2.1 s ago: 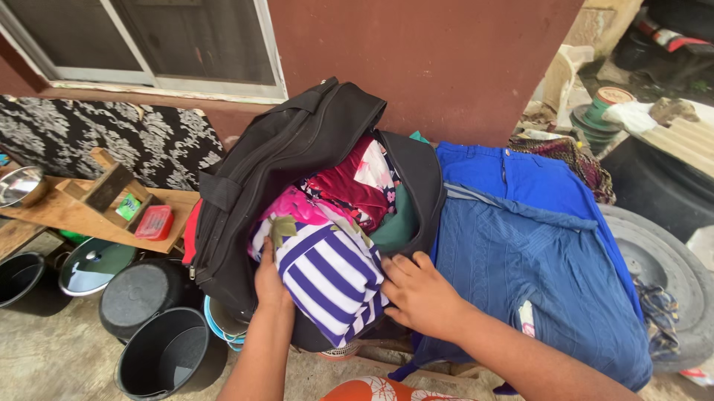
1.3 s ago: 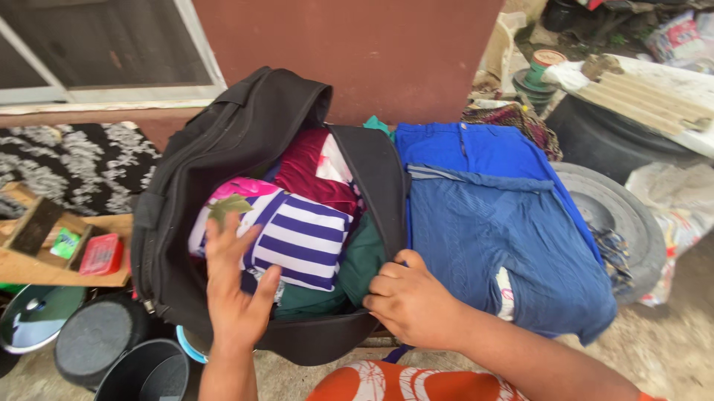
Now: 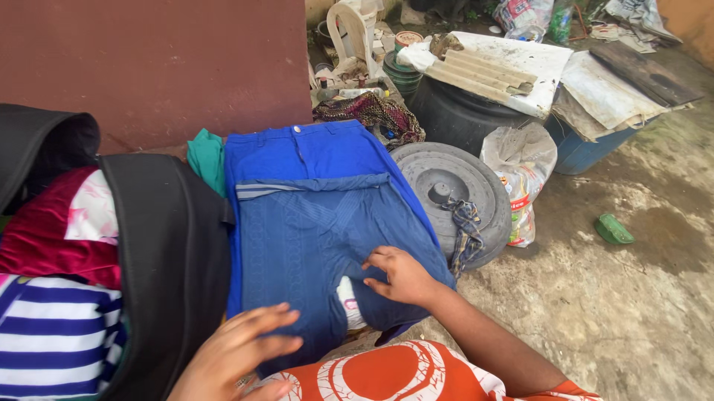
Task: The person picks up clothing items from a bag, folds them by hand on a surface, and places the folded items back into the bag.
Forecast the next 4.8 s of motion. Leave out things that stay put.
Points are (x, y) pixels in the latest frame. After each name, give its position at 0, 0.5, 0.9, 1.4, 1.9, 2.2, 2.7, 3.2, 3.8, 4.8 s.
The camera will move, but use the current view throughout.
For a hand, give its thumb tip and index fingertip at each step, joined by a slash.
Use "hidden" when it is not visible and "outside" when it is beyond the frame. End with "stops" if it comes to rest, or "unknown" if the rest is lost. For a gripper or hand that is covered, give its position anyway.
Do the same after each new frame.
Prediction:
slate blue knit shorts: (329, 245) (341, 240) (325, 232) (332, 242) (347, 252) (364, 259) (364, 274) (351, 322) outside outside
left hand: (286, 379)/(288, 344) (342, 270)/(335, 249) (327, 265)/(324, 252) (318, 252)/(294, 216) (292, 237)/(285, 227) (254, 238)/(256, 238) (261, 281)/(249, 266) (165, 367)/(163, 346) outside outside
right hand: (368, 284)/(366, 270) (369, 213)/(358, 210) (343, 178)/(339, 161) (360, 209)/(357, 209) (412, 271)/(405, 271) (428, 209)/(417, 209) (448, 213)/(457, 192) (464, 233)/(469, 220) (517, 255)/(520, 235) (629, 297)/(635, 288)

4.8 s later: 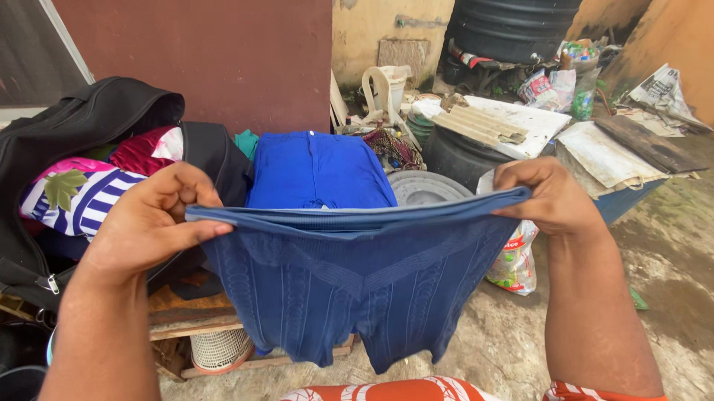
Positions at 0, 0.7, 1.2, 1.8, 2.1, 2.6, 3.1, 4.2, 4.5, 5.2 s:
slate blue knit shorts: (357, 276) (372, 267) (361, 264) (360, 273) (358, 274) (352, 288) (353, 267) (347, 277) (350, 284) (352, 338)
left hand: (219, 229)/(209, 204) (261, 223)/(270, 209) (249, 221)/(248, 203) (241, 209)/(241, 202) (244, 219)/(254, 207) (230, 226)/(226, 196) (206, 211)/(157, 178) (241, 228)/(234, 222) (282, 231)/(276, 227) (363, 309)/(369, 294)
right hand: (488, 210)/(491, 204) (486, 165)/(476, 173) (491, 182)/(486, 184) (485, 191)/(482, 191) (487, 190)/(483, 191) (477, 197)/(475, 200) (495, 187)/(492, 191) (448, 206)/(437, 208) (414, 231)/(410, 228) (373, 275)/(367, 272)

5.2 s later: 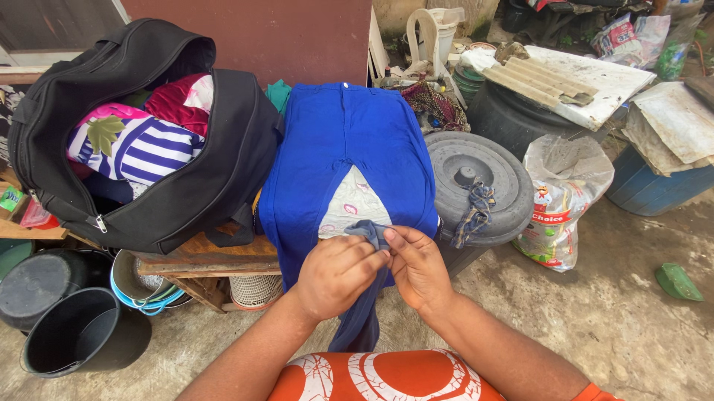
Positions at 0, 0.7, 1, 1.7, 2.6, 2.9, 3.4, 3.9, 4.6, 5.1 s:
slate blue knit shorts: (363, 295) (360, 292) (352, 303) (357, 279) (387, 278) (403, 284) (415, 252) (381, 139) (366, 178) (362, 176)
left hand: (376, 269)/(383, 254) (364, 271)/(357, 256) (343, 269)/(345, 262) (313, 241)/(307, 202) (339, 244)/(343, 241) (354, 252)/(361, 249) (372, 232)/(378, 213) (322, 69)/(323, 52) (318, 89)/(317, 87) (330, 104)/(324, 93)
right hand: (391, 233)/(385, 229) (386, 264)/(372, 250) (379, 283)/(375, 254) (410, 247)/(416, 238) (433, 237)/(439, 203) (450, 249)/(447, 238) (481, 216)/(472, 202) (435, 56)/(430, 36) (366, 84)/(367, 80) (351, 119)/(359, 93)

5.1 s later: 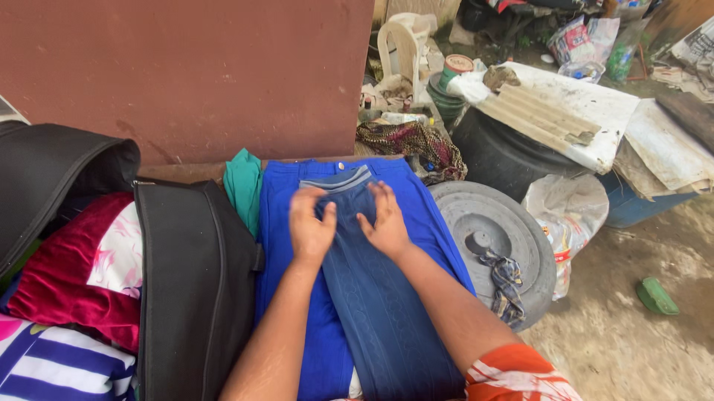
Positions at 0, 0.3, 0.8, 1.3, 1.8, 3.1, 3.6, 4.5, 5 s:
slate blue knit shorts: (379, 292) (382, 293) (382, 293) (382, 293) (382, 293) (394, 307) (392, 311) (397, 315) (419, 329)
left hand: (333, 209)/(323, 195) (378, 267)/(378, 242) (383, 272)/(381, 243) (422, 365)/(418, 324) outside outside outside outside outside
right hand: (361, 223)/(370, 191) (372, 288)/(378, 251) (425, 327)/(426, 287) (431, 328)/(431, 288) (459, 336)/(460, 299) (476, 398)/(475, 394) outside/(476, 396) outside/(475, 392) outside

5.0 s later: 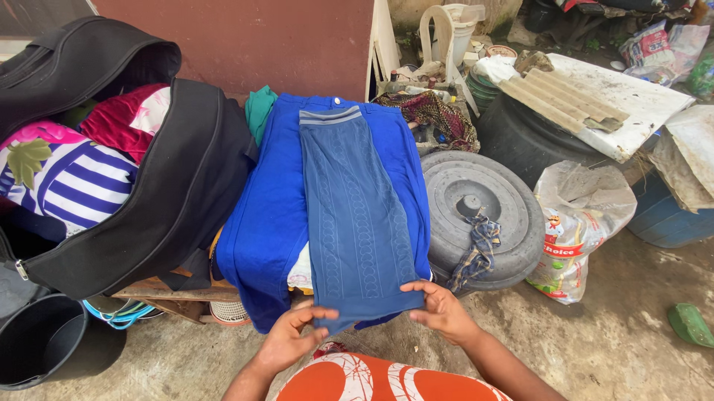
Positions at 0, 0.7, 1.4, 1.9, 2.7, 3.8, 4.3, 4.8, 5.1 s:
slate blue knit shorts: (357, 223) (347, 213) (340, 189) (339, 173) (335, 163) stops
left hand: (325, 334)/(333, 318) (309, 299)/(318, 288) (308, 199)/(309, 199) (302, 134)/(301, 135) (314, 236)/(319, 200) (325, 237)/(313, 201) (314, 244)/(300, 207) (325, 240)/(313, 204) (317, 231)/(311, 199)
right hand: (414, 314)/(408, 287) (412, 293)/(400, 278) (373, 179)/(379, 178) (354, 128)/(365, 129) (381, 207)/(390, 180) unknown

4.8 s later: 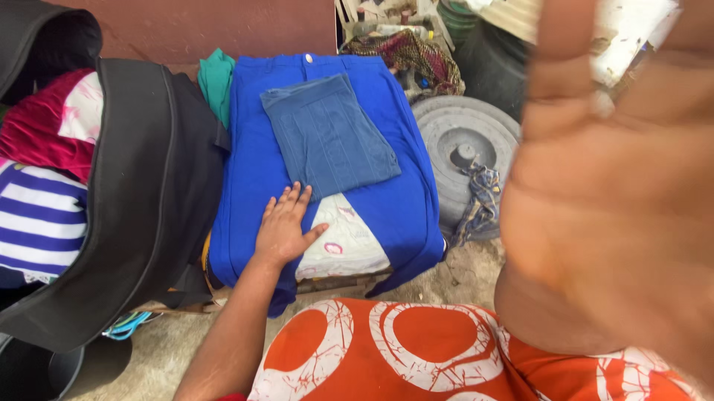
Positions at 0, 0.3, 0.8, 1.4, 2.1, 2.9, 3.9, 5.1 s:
slate blue knit shorts: (329, 136) (329, 136) (323, 138) (329, 190) (335, 213) (325, 188) (329, 202) (359, 191)
left hand: (326, 225)/(306, 187) (315, 217)/(303, 183) (316, 197)/(318, 181) (299, 249)/(306, 234) (288, 224)/(289, 214) (341, 202)/(331, 164) (304, 254)/(311, 206) (348, 233)/(365, 206)
right hand: (561, 103)/outside (385, 167)/(394, 143) (385, 178)/(377, 165) (398, 230)/(387, 214) (384, 211)/(379, 209) (332, 210)/(332, 170) (339, 242)/(335, 193) (380, 177)/(358, 180)

